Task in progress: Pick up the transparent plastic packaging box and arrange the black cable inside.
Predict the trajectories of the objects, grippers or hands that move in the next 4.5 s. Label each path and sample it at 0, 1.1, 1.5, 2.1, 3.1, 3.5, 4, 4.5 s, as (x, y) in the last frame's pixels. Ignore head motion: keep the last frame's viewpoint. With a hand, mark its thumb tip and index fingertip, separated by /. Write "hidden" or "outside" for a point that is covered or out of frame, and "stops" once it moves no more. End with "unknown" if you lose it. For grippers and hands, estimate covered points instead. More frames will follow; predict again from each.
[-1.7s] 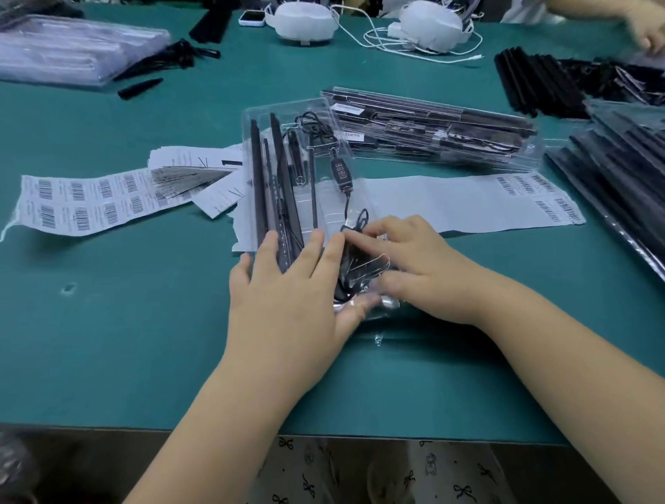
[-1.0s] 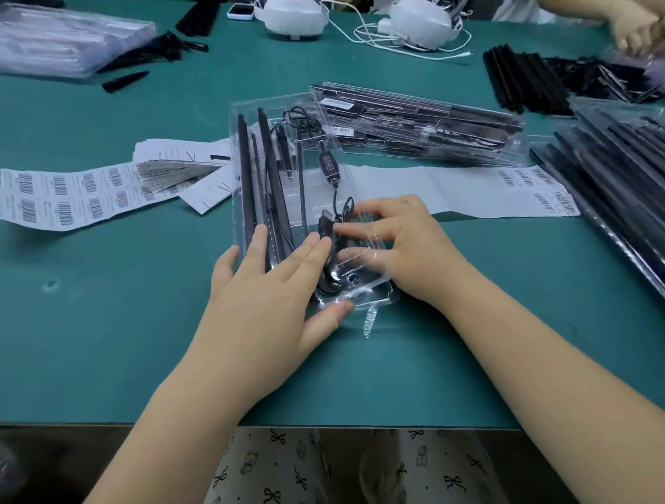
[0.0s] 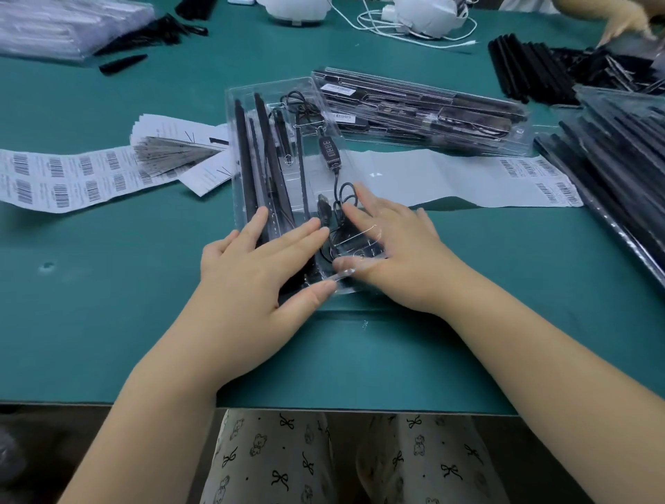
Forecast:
left hand: (333, 282)/(336, 217) (335, 280)/(346, 228) (415, 295)/(357, 227) (394, 259)/(362, 207) (401, 281)/(354, 207) (406, 289)/(358, 213) (140, 132)/(119, 112) (181, 153)/(175, 167)
right hand: (329, 257)/(339, 194) (368, 227)/(364, 175) (388, 215)/(378, 220) (387, 226)/(368, 241) (381, 225)/(367, 220) (369, 233)/(358, 212) (369, 231)/(353, 220) (375, 230)/(354, 214)

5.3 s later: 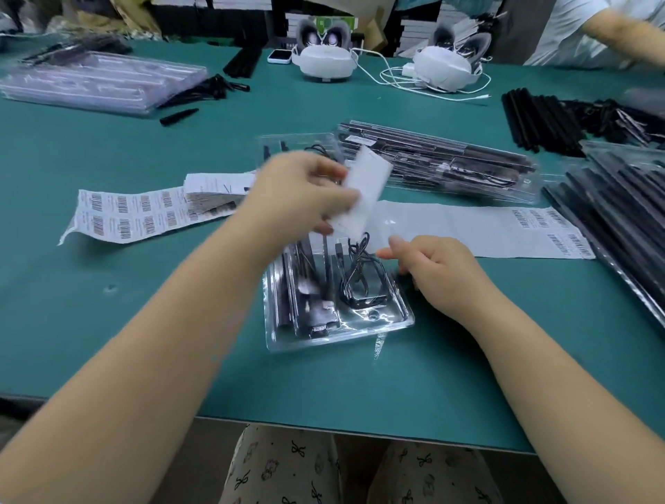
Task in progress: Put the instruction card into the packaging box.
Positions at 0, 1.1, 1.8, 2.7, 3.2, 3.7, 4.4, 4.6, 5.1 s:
clear plastic packaging box with black parts: (324, 255) (327, 232) (326, 241) (326, 239) (323, 241) (323, 242) (336, 242) stops
white instruction card: (361, 192) (431, 263) (441, 274) (392, 269) (368, 259) (361, 249) (372, 250) stops
left hand: (357, 201)/(354, 183) (411, 320)/(367, 282) (399, 306)/(374, 313) (377, 282)/(373, 292) (380, 274)/(369, 293) (386, 279)/(368, 292) (413, 311)/(372, 324) (417, 326)/(375, 328) (398, 304)/(381, 297)
right hand: (388, 233)/(373, 269) (426, 259)/(419, 253) (434, 265)/(434, 268) (393, 262)/(392, 253) (378, 270)/(371, 260) (374, 274)/(363, 235) (386, 269)/(383, 240) (394, 252)/(388, 255) (397, 261)/(397, 275)

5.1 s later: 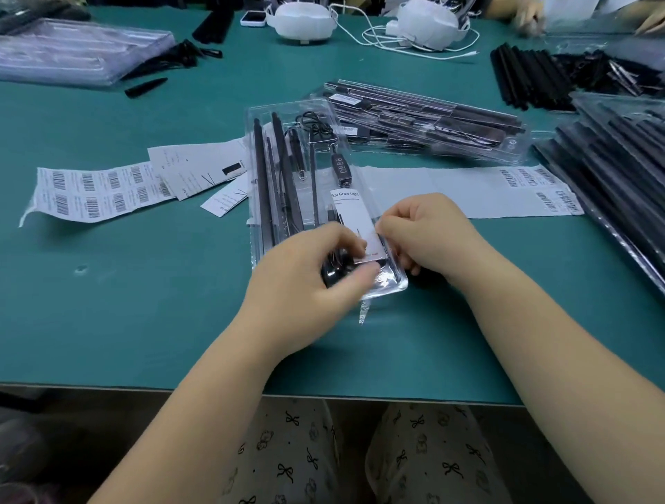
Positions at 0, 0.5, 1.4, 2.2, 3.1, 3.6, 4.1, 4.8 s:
clear plastic packaging box with black parts: (315, 203) (320, 201) (312, 179) (286, 176) (280, 171) (277, 161) (263, 156) (330, 212)
left hand: (379, 266)/(363, 261) (350, 253)/(348, 258) (305, 186)/(310, 188) (289, 180)/(298, 182) (292, 175)/(299, 175) (290, 164)/(288, 172) (267, 159)/(267, 165) (303, 183)/(311, 187)
right hand: (382, 226)/(382, 241) (385, 215)/(385, 226) (395, 193)/(392, 190) (389, 216)/(397, 233) (389, 200)/(403, 218) (388, 201)/(386, 229) (409, 200)/(408, 209) (389, 216)/(390, 238)

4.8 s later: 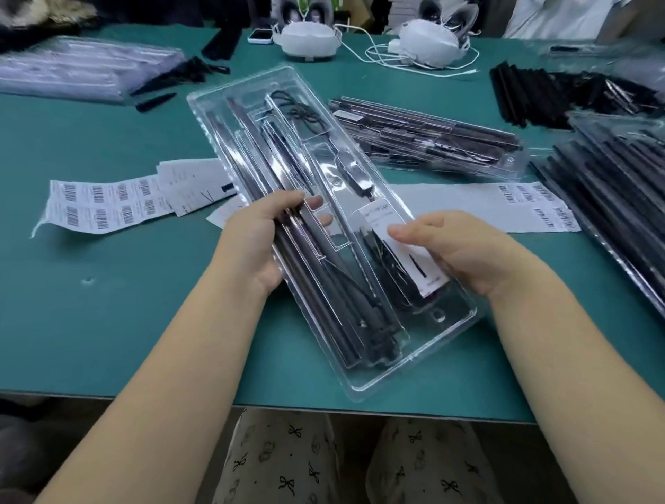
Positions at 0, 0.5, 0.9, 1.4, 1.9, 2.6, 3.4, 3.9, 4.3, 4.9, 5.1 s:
clear plastic packaging box with black parts: (330, 227) (347, 254) (373, 212) (382, 227) (385, 226) (389, 232) (405, 179) (376, 241) (386, 237) stops
long white label backing strip: (468, 203) (468, 203) (468, 203) (468, 203) (468, 203) (468, 203) (468, 203) (468, 203) (399, 173) (415, 168) (495, 142)
stack of filled clear plastic packages: (428, 139) (428, 139) (428, 139) (403, 131) stops
left hand: (304, 198)/(312, 202) (257, 180)/(265, 179) (236, 182)/(179, 183) (268, 230)/(215, 176) (283, 229)/(240, 170) (272, 217)/(224, 189) (221, 171)/(239, 161) (235, 243)/(238, 213) (299, 205)/(278, 169) (303, 225)/(281, 190) (305, 225)/(281, 191)
right hand: (387, 232)/(388, 253) (403, 252)/(402, 261) (446, 175)/(452, 188) (420, 160)/(434, 115) (427, 169)/(426, 138) (470, 189)/(473, 172) (545, 203)/(557, 184) (576, 236)/(527, 239) (533, 214)/(543, 216) (543, 174)/(548, 141) (612, 112)/(616, 89)

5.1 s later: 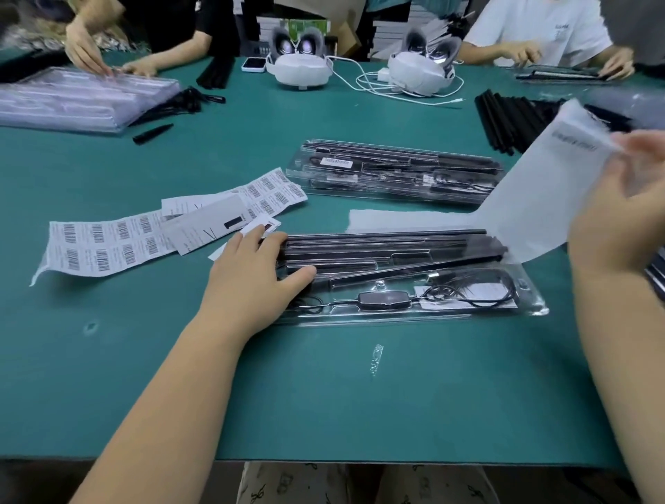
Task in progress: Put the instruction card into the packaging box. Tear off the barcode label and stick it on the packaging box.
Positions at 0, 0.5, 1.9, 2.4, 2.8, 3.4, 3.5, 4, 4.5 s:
clear plastic packaging box with black parts: (390, 276) (405, 284) stops
long white label backing strip: (509, 213) (422, 178) (498, 231) (497, 233) (495, 233) (508, 233) (511, 232) (506, 230) (384, 192)
small white barcode label: hidden hidden hidden (375, 249) (375, 249) (382, 251) (383, 248) (378, 242) (387, 223)
left hand: (310, 263)/(284, 227) (389, 183)/(395, 173) (341, 184)/(369, 210) (357, 212)/(366, 219) (361, 215)/(370, 219) (367, 218)/(384, 227) (367, 216)/(385, 223) (352, 211)/(363, 214) (294, 202)/(241, 171)
right hand: (600, 158)/(603, 137) (433, 171)/(428, 156) (393, 222)/(376, 196) (377, 229)/(377, 213) (381, 226)/(381, 215) (388, 229)/(388, 228) (388, 226)/(386, 220) (391, 227)/(391, 231) (396, 217)/(406, 231)

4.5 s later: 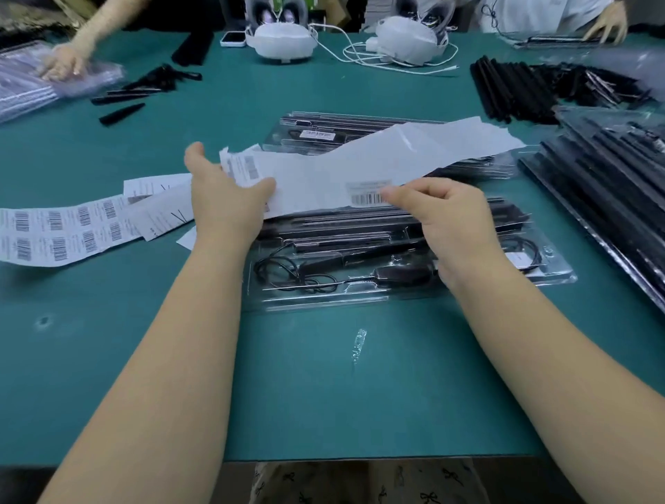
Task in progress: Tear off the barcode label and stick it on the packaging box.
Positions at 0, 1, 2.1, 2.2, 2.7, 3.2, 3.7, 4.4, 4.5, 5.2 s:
clear plastic packaging box with black parts: (400, 253) (400, 253) (400, 253) (400, 253) (400, 253) (400, 253) (400, 253) (408, 279) (413, 287) (430, 246)
small white barcode label: (368, 194) (311, 228) (303, 269) (302, 270) (296, 273) (299, 275) (296, 284) stops
left hand: (268, 177)/(209, 145) (303, 215)/(288, 229) (304, 297)/(293, 257) (302, 299)/(293, 252) (303, 297)/(291, 259) (301, 265)/(288, 259) (303, 248)/(283, 257) (315, 231)/(312, 222) (317, 231)/(308, 208) (266, 178)/(269, 183)
right hand: (378, 187)/(389, 202) (322, 216)/(330, 230) (326, 249)/(340, 267) (326, 249)/(342, 266) (322, 252)/(328, 266) (337, 241)/(368, 257) (325, 241)/(340, 246) (355, 227)/(375, 201) (355, 227)/(379, 221) (399, 163)/(413, 160)

